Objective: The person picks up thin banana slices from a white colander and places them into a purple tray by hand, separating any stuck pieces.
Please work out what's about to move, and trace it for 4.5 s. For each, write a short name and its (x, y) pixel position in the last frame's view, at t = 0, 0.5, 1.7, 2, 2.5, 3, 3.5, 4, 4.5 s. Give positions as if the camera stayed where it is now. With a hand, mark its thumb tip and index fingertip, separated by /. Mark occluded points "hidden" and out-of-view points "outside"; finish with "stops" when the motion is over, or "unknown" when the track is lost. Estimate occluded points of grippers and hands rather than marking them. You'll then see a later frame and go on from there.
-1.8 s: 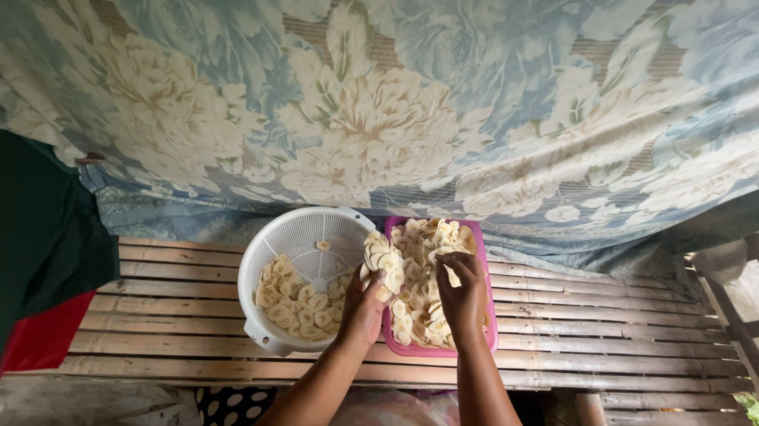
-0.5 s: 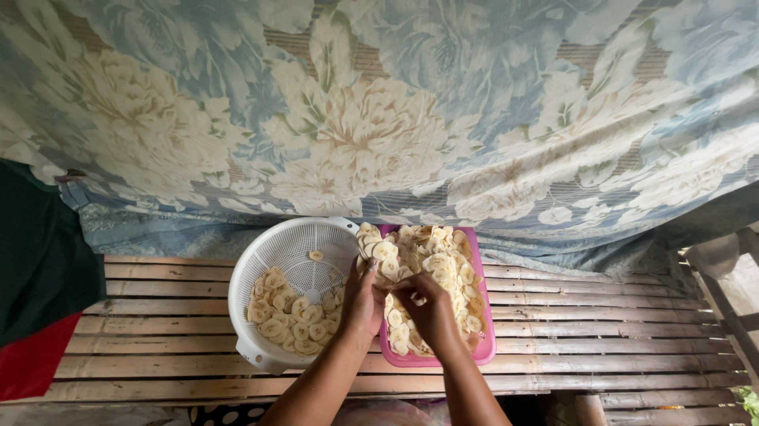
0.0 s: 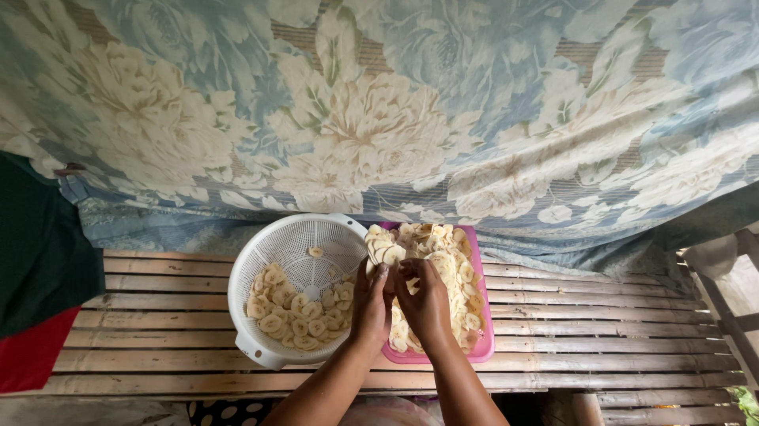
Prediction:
clump of banana slices: (383, 250) (384, 254) (384, 261) (397, 266) (388, 264) (406, 272) (405, 274) (405, 272) (399, 257)
left hand: (382, 270)/(377, 253) (386, 270)/(382, 252) (386, 276)/(379, 252) (400, 289)/(395, 266) (381, 277)/(382, 252) (397, 288)/(403, 270) (396, 284)/(404, 271) (390, 277)/(402, 265) (403, 283)/(397, 255)
right hand: (396, 276)/(404, 262) (402, 281)/(406, 270) (433, 282)/(428, 271) (405, 276)/(415, 263) (441, 280)/(437, 272) (403, 285)/(412, 268) (412, 292)/(419, 279) (421, 296)/(430, 289) (407, 274)/(416, 271)

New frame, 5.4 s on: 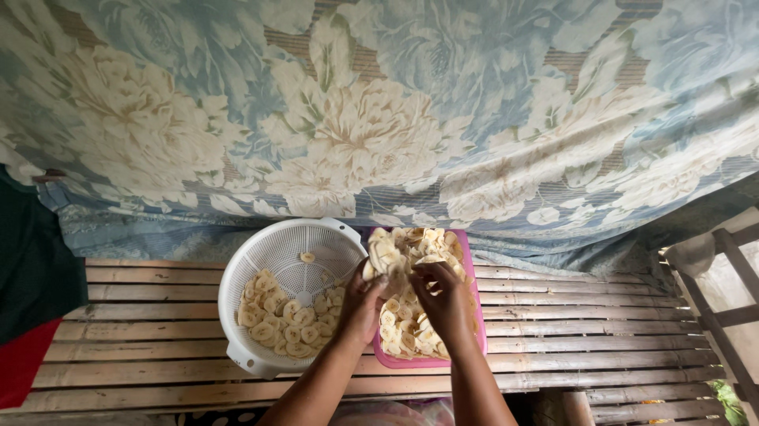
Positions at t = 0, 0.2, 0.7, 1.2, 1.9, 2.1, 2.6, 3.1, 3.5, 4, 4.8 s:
clump of banana slices: (384, 257) (393, 257) (381, 260) (399, 271) (401, 254) (397, 253) (397, 252) (400, 245) stops
left hand: (387, 276)/(384, 253) (401, 286)/(395, 260) (380, 283)/(377, 256) (391, 296)/(393, 266) (402, 276)/(397, 245) (387, 259)/(392, 244) (388, 258)/(392, 242) (403, 269)/(395, 246) stops
right hand: (412, 277)/(414, 267) (397, 277)/(411, 262) (423, 286)/(419, 275) (407, 289)/(414, 280) (445, 261)/(442, 250) (431, 269)/(428, 255) (421, 271)/(418, 268) (409, 263)/(416, 249) (418, 259)/(420, 248) (409, 258)/(414, 249) (415, 263)/(419, 247)

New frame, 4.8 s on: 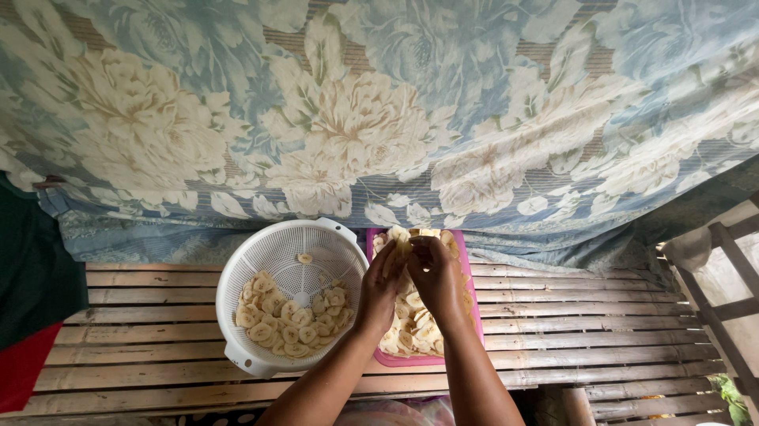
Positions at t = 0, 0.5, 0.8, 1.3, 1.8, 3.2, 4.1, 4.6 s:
left hand: (401, 264)/(395, 241) (395, 259)/(390, 237) (411, 279)/(398, 242) (402, 276)/(396, 242) (392, 267)/(386, 241) (388, 267)/(379, 238) (402, 272)/(406, 242) (413, 268)/(412, 239)
right hand: (410, 257)/(414, 241) (429, 256)/(434, 244) (428, 246)/(430, 237) (401, 264)/(408, 247) (427, 259)/(430, 249) (442, 257)/(440, 251) (412, 248)/(418, 229) (419, 248)/(430, 228)

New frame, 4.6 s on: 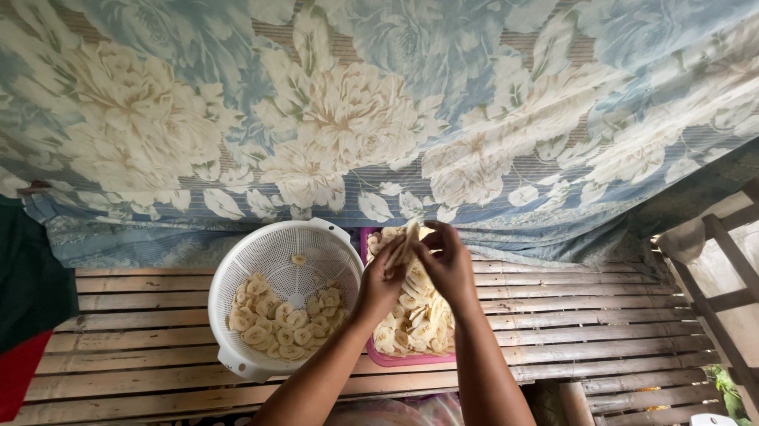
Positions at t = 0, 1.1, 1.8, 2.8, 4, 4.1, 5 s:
clump of banana slices: (407, 241) (407, 250) (407, 249) (390, 246) (408, 253) (405, 254) (412, 261)
left hand: (409, 265)/(407, 236) (408, 246)/(409, 228) (407, 248)/(407, 234) (388, 254)/(390, 221) (407, 269)/(407, 237) (405, 265)/(403, 233) (416, 274)/(415, 243)
right hand: (414, 244)/(425, 224) (425, 244)/(423, 234) (433, 236)/(433, 228) (438, 254)/(435, 250) (447, 258)/(448, 248) (450, 267)/(455, 255) (431, 266)/(435, 258)

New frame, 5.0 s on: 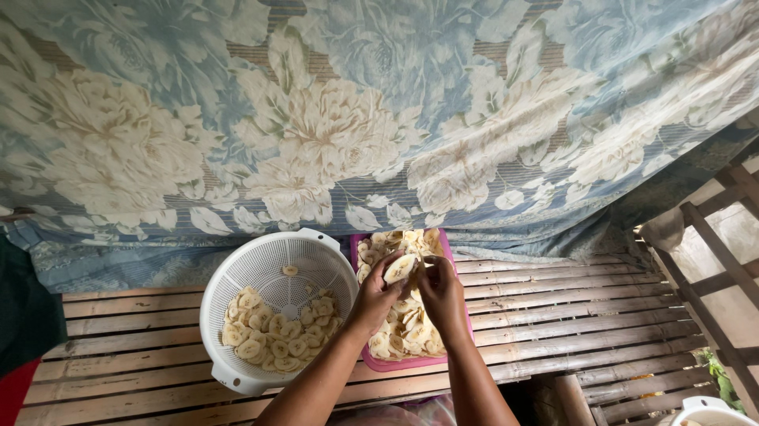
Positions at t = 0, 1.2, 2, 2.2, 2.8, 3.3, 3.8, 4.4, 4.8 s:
clump of banana slices: (400, 269) (399, 269) (389, 264) (395, 256) (396, 263) (402, 261) (401, 261) (395, 256) (389, 254)
left hand: (404, 282)/(402, 251) (404, 283)/(403, 251) (388, 278)/(388, 247) (400, 280)/(400, 244) (395, 278)/(390, 244) (403, 276)/(401, 245) (400, 273)/(395, 244) (393, 269)/(389, 243) (380, 262)/(378, 237)
right hand: (419, 273)/(423, 264) (416, 269)/(416, 258) (419, 267)/(419, 262) (392, 266)/(401, 256) (415, 261)/(417, 252) (410, 267)/(415, 253) (400, 266)/(408, 257) (399, 263)/(402, 255) (408, 255)/(410, 247)

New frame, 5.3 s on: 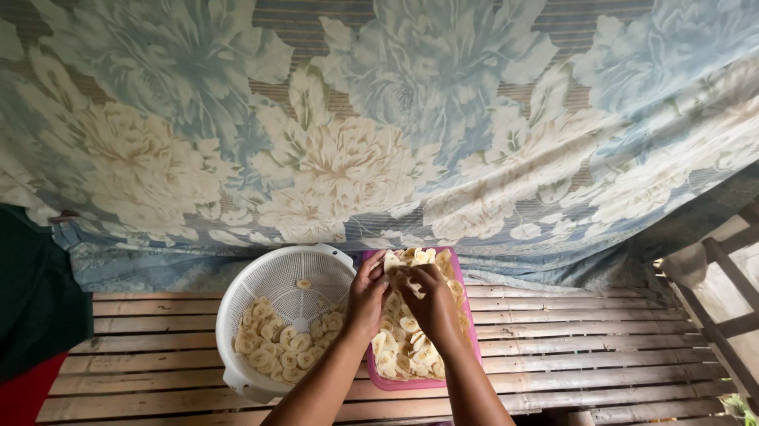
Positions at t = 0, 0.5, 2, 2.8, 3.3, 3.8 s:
clump of banana slices: (391, 265) (397, 263) (414, 264) (411, 262) (396, 262) (396, 261)
left hand: (389, 276)/(385, 251) (397, 280)/(387, 247) (406, 277)/(407, 254) (418, 283)/(408, 253) (394, 272)/(391, 251) (384, 267)/(385, 246)
right hand: (401, 287)/(403, 270) (401, 284)/(399, 267) (415, 272)/(427, 263) (422, 271)/(424, 262) (423, 270)/(423, 260) (413, 273)/(413, 263)

